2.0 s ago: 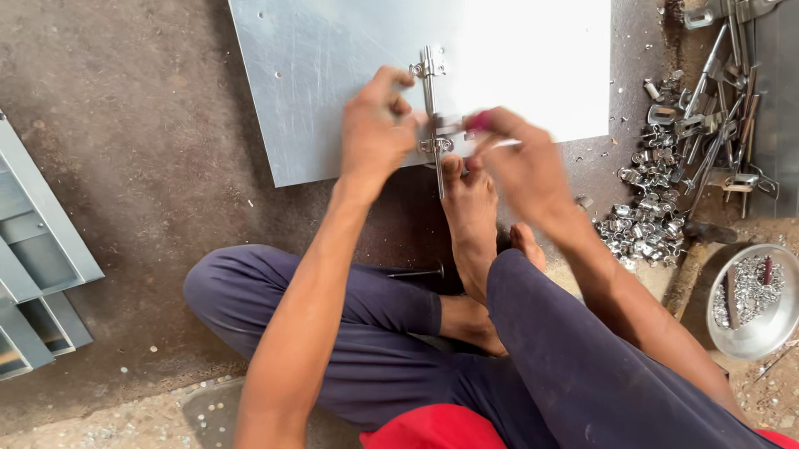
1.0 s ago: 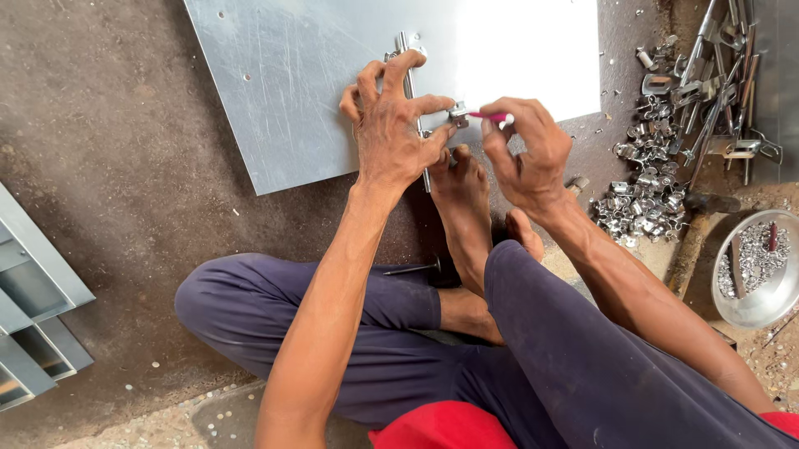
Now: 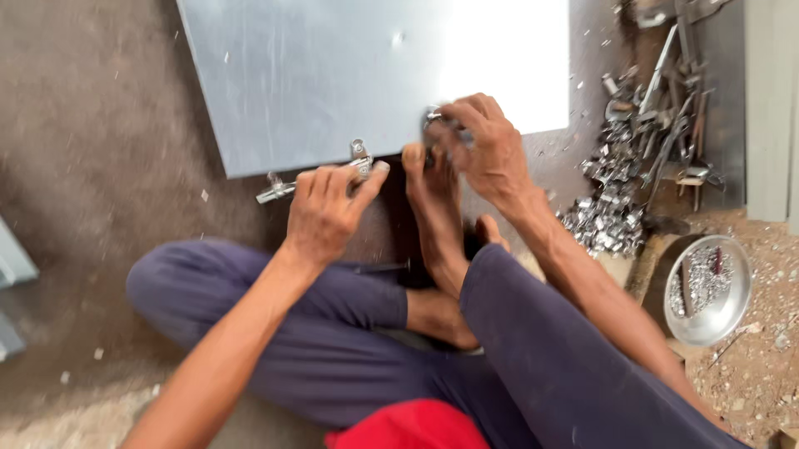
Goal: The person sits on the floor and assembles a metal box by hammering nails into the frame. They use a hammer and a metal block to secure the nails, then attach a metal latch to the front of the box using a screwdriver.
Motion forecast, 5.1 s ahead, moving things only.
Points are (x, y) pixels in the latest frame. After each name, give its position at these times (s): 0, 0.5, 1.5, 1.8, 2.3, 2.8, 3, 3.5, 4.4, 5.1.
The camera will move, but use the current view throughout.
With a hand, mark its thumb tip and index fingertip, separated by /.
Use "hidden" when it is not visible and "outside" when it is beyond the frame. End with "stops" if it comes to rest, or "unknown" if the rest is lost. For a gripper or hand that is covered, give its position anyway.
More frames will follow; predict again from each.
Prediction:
sheet metal box lid: (381, 72) (389, 84) (422, 95) (424, 119) stops
latch rod with hasp: (318, 180) (283, 189) stops
wooden-handled hammer: (535, 205) (535, 205) (535, 205) (535, 205) (567, 248) (561, 223) (514, 194) (590, 252) (569, 227) (575, 162)
steel nail punch: (384, 269) (384, 269) (384, 269) (384, 269) (356, 137) (413, 129) (412, 126) (413, 128) (444, 130) (471, 100)
small shiny latch bracket: (275, 187) (258, 188) stops
small shiny latch catch: (433, 118) (503, 149) stops
left hand: (356, 180)/(374, 156) (327, 147)/(340, 161) (354, 160)/(349, 145) (390, 204)/(376, 189) (379, 158)/(379, 150) (411, 138)/(410, 114) (413, 134)/(416, 114) (407, 128)/(407, 118) (439, 131)/(440, 114) (462, 112)/(465, 94)
right hand: (443, 141)/(447, 126) (540, 132)/(536, 139) (553, 129)/(557, 144) (556, 158)/(552, 158) (580, 278)/(586, 275) (563, 270)/(556, 234) (543, 244)/(532, 232) (558, 259)/(557, 223) (556, 258)/(552, 237) (555, 240)/(549, 228)

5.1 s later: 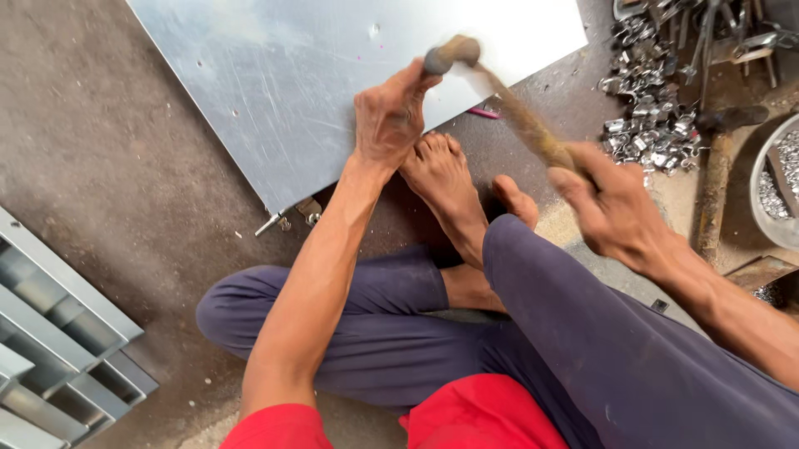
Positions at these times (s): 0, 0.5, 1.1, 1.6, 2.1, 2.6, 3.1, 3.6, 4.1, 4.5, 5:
sheet metal box lid: (350, 69) (350, 69) (350, 69) (346, 63) (298, 72) stops
wooden-handled hammer: (514, 110) (575, 96) (658, 106) (607, 6) (421, 93) (452, 38) (414, 78) (587, 16) (506, 109) (525, 174) (525, 174)
steel nail punch: (432, 65) (420, 55) (429, 65) (207, 133) (280, 39) (339, 34) (352, 38) (370, 20) (300, 36) (417, 238) (417, 238)
small shiny latch bracket: (281, 221) (281, 221) (281, 221) (281, 221) (281, 221) (281, 221) (281, 221) (281, 221) (281, 221) (281, 221) (248, 228)
left hand: (433, 78)/(431, 58) (428, 73)/(426, 61) (437, 86)/(435, 72) (210, 132)/(209, 119) (306, 40)/(310, 26) (354, 49)/(355, 41) (351, 49)/(351, 36) (383, 37)/(378, 26) (336, 52)/(339, 45) (368, 207)/(354, 188) (291, 214)/(281, 202)
right hand: (565, 181)/(559, 169) (588, 173)/(579, 176) (637, 196)/(619, 194) (563, 36)/(600, 21) (484, 141)/(488, 117) (531, 93)/(538, 115) (497, 127)/(494, 119) (552, 106)/(546, 81) (552, 161)/(552, 142) (541, 132)/(550, 103) (572, 55)/(569, 36)

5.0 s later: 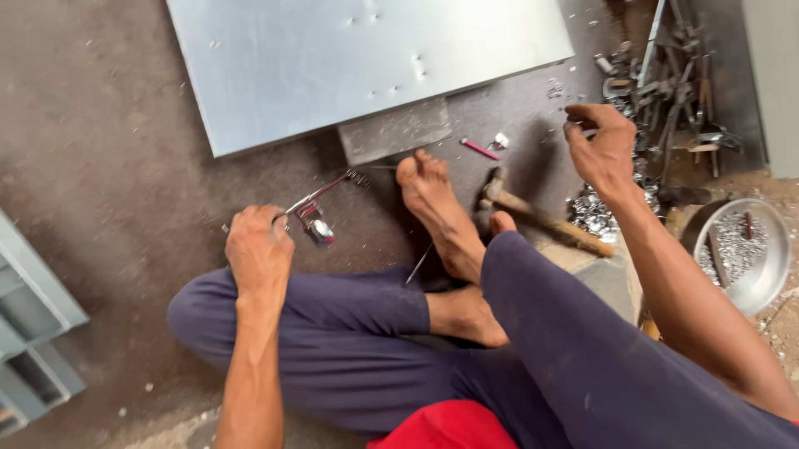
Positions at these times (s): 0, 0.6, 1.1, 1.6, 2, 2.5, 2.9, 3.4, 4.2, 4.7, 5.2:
sheet metal box lid: (368, 56) (368, 56) (368, 56) (368, 56) (368, 56) (368, 56) (368, 56) (368, 56) (363, 61) outside (309, 50)
small shiny latch bracket: (237, 227) (199, 258) (389, 171) (413, 166) (417, 183) (394, 103) (385, 90) (379, 89) (375, 94) hidden hidden
left hand: (285, 220)/(277, 207) (212, 258)/(202, 228) (398, 189)/(397, 177) (424, 194)/(414, 172) (414, 203)/(408, 187) (374, 112)/(371, 102) (370, 88)/(367, 76) (365, 84)/(364, 76) (372, 109)/(360, 113) (394, 124)/(395, 84) (394, 96)/(400, 103)
right hand: (569, 123)/(568, 107) (577, 79)/(580, 77) (531, 106)/(535, 109) (433, 183)/(433, 173) (429, 180)/(428, 173) (412, 103)/(416, 89) (404, 82)/(404, 71) (396, 114)/(381, 69) (384, 132)/(372, 89) outside (417, 73)/(406, 80)

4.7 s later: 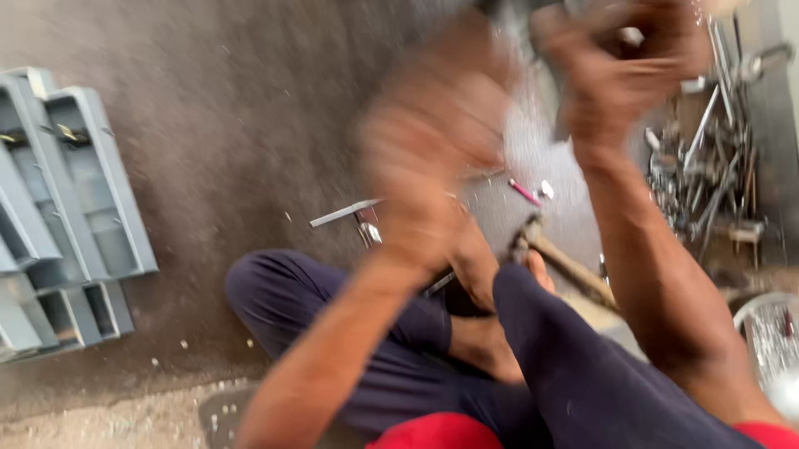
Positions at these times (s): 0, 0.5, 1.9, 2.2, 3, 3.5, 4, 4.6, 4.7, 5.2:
sheet metal box lid: (531, 44) (425, 85) (364, 112) (371, 119) (371, 111) (389, 109) (428, 96) (428, 108) (431, 92) (419, 66)
wooden-handled hammer: (568, 264) (568, 264) (568, 264) (528, 224) (521, 141) (550, 91) (500, 155) (508, 171) (600, 152) (597, 207)
left hand: (480, 150)/(484, 122) (466, 135)/(468, 143) (418, 170)/(416, 158) (418, 166)/(404, 149) (416, 172)/(390, 146) (401, 147)/(407, 147) (428, 167)/(413, 150) (422, 171)/(407, 155) (423, 176)/(403, 153) (500, 190)/(490, 180)
right hand: (565, 20)/(604, 10) (490, 120)/(477, 125) (587, 269)/(601, 257) (575, 268)/(571, 259) (427, 246)/(411, 227) (520, 146)/(551, 130) (540, 232)/(539, 244) (422, 238)/(409, 227) (418, 236)/(404, 224) (605, 275)/(617, 287)

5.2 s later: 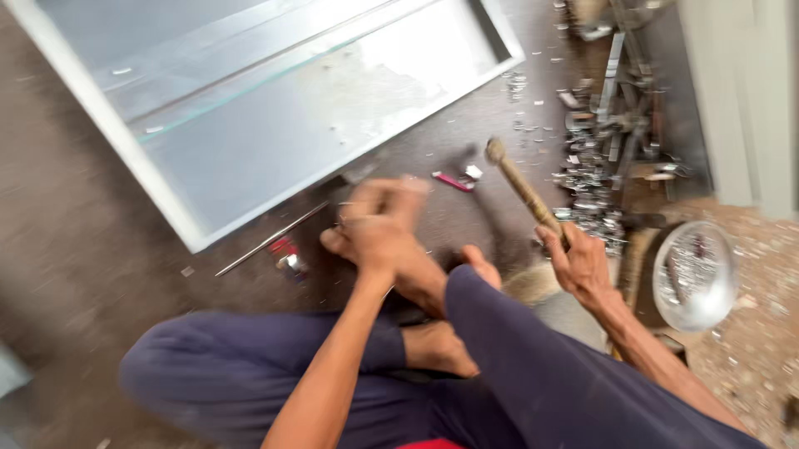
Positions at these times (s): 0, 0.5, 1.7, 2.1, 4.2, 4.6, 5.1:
sheet metal box lid: (275, 87) (275, 87) (275, 87) (275, 87) (200, 37) (359, 73) (374, 73)
wooden-handled hammer: (527, 193) (571, 227) (571, 227) (571, 227) (571, 227) (571, 227) (526, 213)
small shiny latch catch: (473, 172) (466, 165) (437, 172) (436, 189) outside hidden hidden
left hand: (423, 179)/(410, 169) (455, 183)/(469, 173) (428, 183)/(429, 175) (424, 194)/(428, 183) (248, 4)/outside (360, 173)/(343, 157) (342, 132)/(342, 120)
right hand: (543, 234)/(555, 241) (540, 166)/(543, 157) (461, 176)/(456, 172) (442, 193)/(443, 182) (269, 3)/outside (396, 113)/(399, 126) (399, 116)/(407, 106)

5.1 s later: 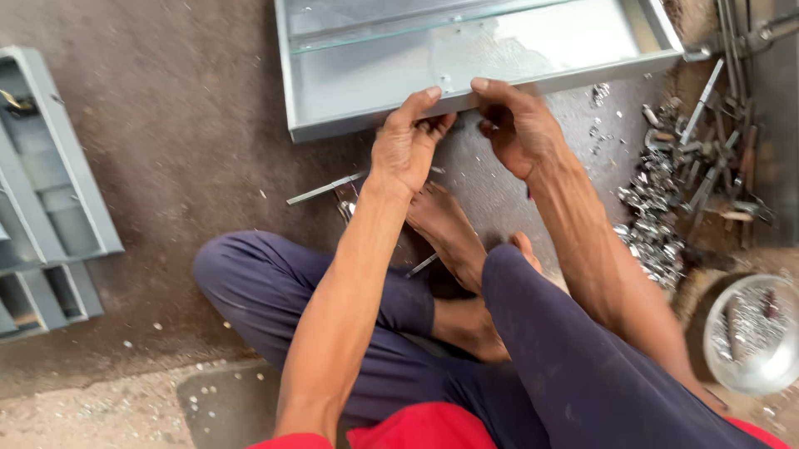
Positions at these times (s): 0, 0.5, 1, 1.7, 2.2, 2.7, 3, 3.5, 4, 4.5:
sheet metal box lid: (474, 50) (424, 84) (439, 87) (445, 114) (444, 113) (460, 66) (377, 26) (460, 63) (473, 73) (480, 83)
wooden-handled hammer: (573, 189) (568, 200) (598, 223) (487, 165) (708, 276) (525, 205) (535, 213) (552, 228) (525, 201) (530, 190)
rectangular metal block: hidden hidden hidden hidden hidden hidden (422, 115) (428, 131) (434, 149) (434, 149)
left hand: (432, 101)/(432, 94) (453, 173)/(438, 165) (444, 173)/(427, 152) (443, 173)/(425, 153) (441, 172)/(416, 151) (414, 108)/(419, 98) (397, 27)/(396, 26) (428, 135)/(435, 133) (354, 88)/(328, 102) (370, 102)/(352, 89)
right hand: (486, 96)/(495, 91) (551, 204)/(575, 184) (600, 268)/(603, 258) (520, 215)/(534, 227) (527, 222)/(533, 227) (527, 218)/(529, 201) (404, 108)/(413, 91) (453, 129)/(456, 101) (539, 237)/(555, 215) (561, 255)/(559, 237)

